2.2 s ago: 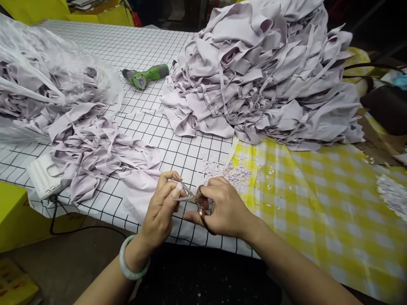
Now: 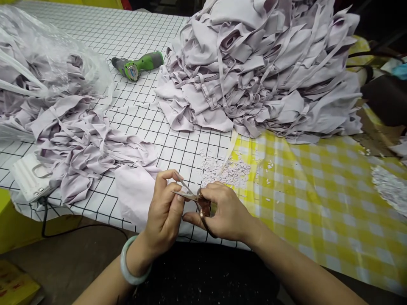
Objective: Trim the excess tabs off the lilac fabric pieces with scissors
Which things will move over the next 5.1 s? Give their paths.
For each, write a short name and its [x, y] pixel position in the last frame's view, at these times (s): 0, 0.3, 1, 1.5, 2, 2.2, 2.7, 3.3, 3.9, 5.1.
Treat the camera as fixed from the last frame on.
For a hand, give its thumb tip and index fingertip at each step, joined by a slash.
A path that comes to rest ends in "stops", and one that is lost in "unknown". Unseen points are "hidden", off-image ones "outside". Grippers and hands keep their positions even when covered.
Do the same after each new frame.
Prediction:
metal scissors: [196, 198] [198, 198] [257, 193] [185, 185] [172, 163] [163, 178] [185, 195] [189, 196] [202, 198] outside
lilac fabric piece: [135, 193] [138, 192] [158, 189] [155, 205] [153, 203] [151, 202] [158, 207] [143, 194] [151, 188] outside
left hand: [180, 192]/[188, 205] [183, 192]/[193, 204] [211, 197]/[216, 206] [148, 162]/[152, 164] [141, 189]/[152, 203] [145, 186]/[154, 196] [159, 187]/[168, 204] [172, 190]/[178, 208] [191, 191]/[197, 205] [187, 85]/[182, 65]
right hand: [181, 215]/[205, 214] [183, 213]/[208, 215] [230, 195]/[239, 198] [164, 190]/[173, 181] [150, 174]/[153, 170] [137, 193]/[152, 188] [170, 213]/[193, 205] [175, 215]/[201, 209] [188, 209]/[213, 214] outside

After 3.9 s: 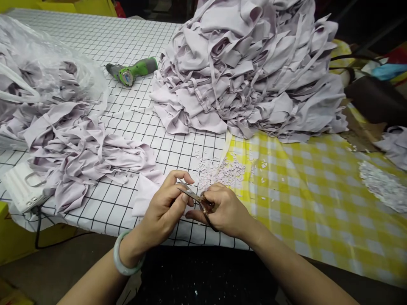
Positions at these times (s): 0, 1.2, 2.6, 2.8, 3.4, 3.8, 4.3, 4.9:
metal scissors: [199, 200] outside [166, 185] [181, 194] [192, 199] [195, 196] [235, 195] [209, 193]
lilac fabric piece: [148, 193] outside hidden hidden hidden hidden hidden hidden
lilac fabric piece: hidden hidden [93, 193] [108, 199] [124, 196] [129, 193] [158, 189] [159, 200]
left hand: [187, 194]/[194, 207] [180, 91]/[174, 73] [128, 184]/[145, 200] [156, 192]/[166, 212] [172, 196]/[183, 212] [181, 193]/[190, 208] [223, 184]/[223, 200] [127, 191]/[133, 191]
right hand: [185, 212]/[210, 215] outside [142, 209]/[156, 199] [167, 222]/[191, 208] [179, 225]/[206, 213] [184, 214]/[210, 213] [223, 202]/[244, 214] [197, 196]/[203, 192]

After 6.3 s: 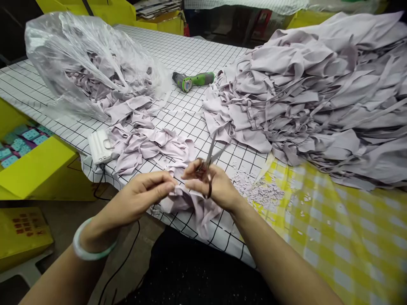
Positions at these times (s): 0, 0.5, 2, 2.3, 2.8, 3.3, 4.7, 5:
metal scissors: [207, 164] [188, 155] [224, 196] [229, 197] [266, 215] [242, 218] [236, 214] [314, 195]
lilac fabric piece: [189, 199] [186, 186] [198, 175] [200, 173] [221, 181] [205, 184] [206, 180] [189, 190]
left hand: [178, 185]/[176, 197] [183, 188]/[182, 204] [216, 185]/[225, 197] [223, 186]/[230, 200] [262, 197]/[264, 210] [218, 197]/[219, 212] [228, 204]/[232, 221] [179, 186]/[173, 183]
right hand: [182, 189]/[188, 178] [172, 166]/[176, 168] [211, 208]/[233, 213] [215, 207]/[238, 217] [252, 213]/[272, 235] [226, 222]/[240, 222] [226, 221]/[249, 233] [288, 197]/[309, 197]

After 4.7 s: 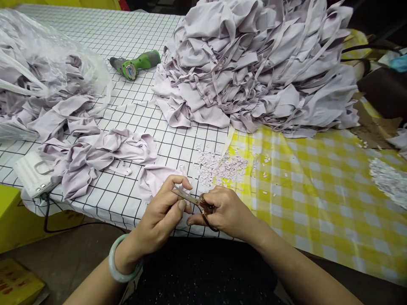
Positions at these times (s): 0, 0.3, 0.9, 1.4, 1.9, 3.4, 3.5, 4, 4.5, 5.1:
metal scissors: [198, 203] [265, 159] [217, 40] [149, 129] [173, 188] [142, 178] [147, 173] [124, 207] [158, 166] [165, 192]
lilac fabric piece: [155, 181] [149, 195] [178, 61] hidden hidden hidden hidden hidden hidden hidden
lilac fabric piece: hidden hidden hidden [130, 147] [140, 169] [112, 198] [115, 198] [132, 179] [127, 184] [127, 191]
left hand: [182, 200]/[189, 216] [134, 195]/[129, 193] [180, 60]/[169, 45] [114, 146]/[117, 142] [107, 165]/[111, 159] outside/[57, 279] outside [115, 215]/[113, 218] [124, 207]/[136, 210] [139, 176]/[153, 190]
right hand: [185, 217]/[213, 218] [244, 169]/[263, 162] [202, 62]/[209, 49] [153, 138]/[152, 132] [163, 195]/[172, 189] [123, 185]/[135, 180] [128, 180]/[140, 174] [131, 211]/[129, 205] [137, 182]/[147, 173] [144, 203]/[156, 194]

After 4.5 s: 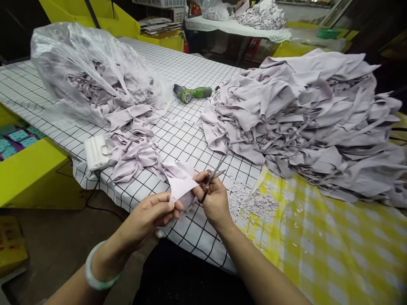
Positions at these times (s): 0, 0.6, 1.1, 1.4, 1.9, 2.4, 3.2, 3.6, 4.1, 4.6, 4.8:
metal scissors: [211, 178] [210, 203] [225, 209] [224, 210] [224, 211] [248, 221] [251, 210] [213, 178] [220, 201] [227, 207] [229, 208]
lilac fabric piece: [181, 184] [188, 189] [199, 179] [197, 178] [197, 177] [213, 182] [194, 201] [197, 201] [203, 207] [211, 211] [212, 209]
left hand: [176, 203]/[182, 209] [201, 181]/[208, 197] [212, 194]/[214, 213] [212, 197]/[216, 215] [216, 201]/[220, 219] [248, 207]/[248, 223] [180, 172]/[184, 170] [191, 181]/[189, 194] [207, 180]/[212, 193] [219, 194]/[220, 211] [221, 196]/[224, 211]
right hand: [190, 185]/[198, 180] [194, 205]/[199, 201] [210, 223]/[233, 226] [211, 225]/[235, 228] [213, 222]/[237, 230] [235, 223]/[257, 240] [232, 208]/[239, 204] [197, 180]/[204, 179] [200, 207]/[210, 204] [214, 218]/[235, 224] [216, 219]/[238, 226]

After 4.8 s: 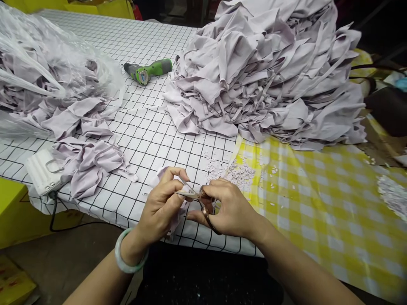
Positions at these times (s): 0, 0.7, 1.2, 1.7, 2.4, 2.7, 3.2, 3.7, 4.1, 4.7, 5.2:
metal scissors: [199, 197] [211, 199] [256, 196] [180, 183] [190, 139] [189, 157] [185, 173] [181, 160] [172, 150] [201, 191] [207, 199]
lilac fabric piece: [175, 208] [172, 182] [180, 184] [174, 183] hidden hidden hidden hidden hidden hidden hidden
lilac fabric piece: hidden hidden hidden [50, 103] [53, 110] [113, 141] [129, 163] [127, 161] [109, 163] [144, 155] [161, 155]
left hand: [183, 191]/[189, 206] [202, 191]/[207, 204] [205, 188]/[204, 201] [174, 178]/[180, 180] [109, 109]/[102, 104] [163, 174]/[168, 167] [138, 140]/[141, 150] [153, 191]/[165, 196] [154, 187]/[161, 193] [171, 180]/[181, 192] [191, 188]/[195, 201]
right hand: [185, 214]/[210, 213] [198, 209]/[222, 217] [232, 202]/[244, 197] [183, 186]/[179, 179] [181, 144]/[189, 139] [177, 165]/[183, 159] [175, 178]/[180, 171] [166, 175]/[166, 171] [169, 166]/[164, 160] [178, 201]/[189, 194] [193, 215]/[217, 215]

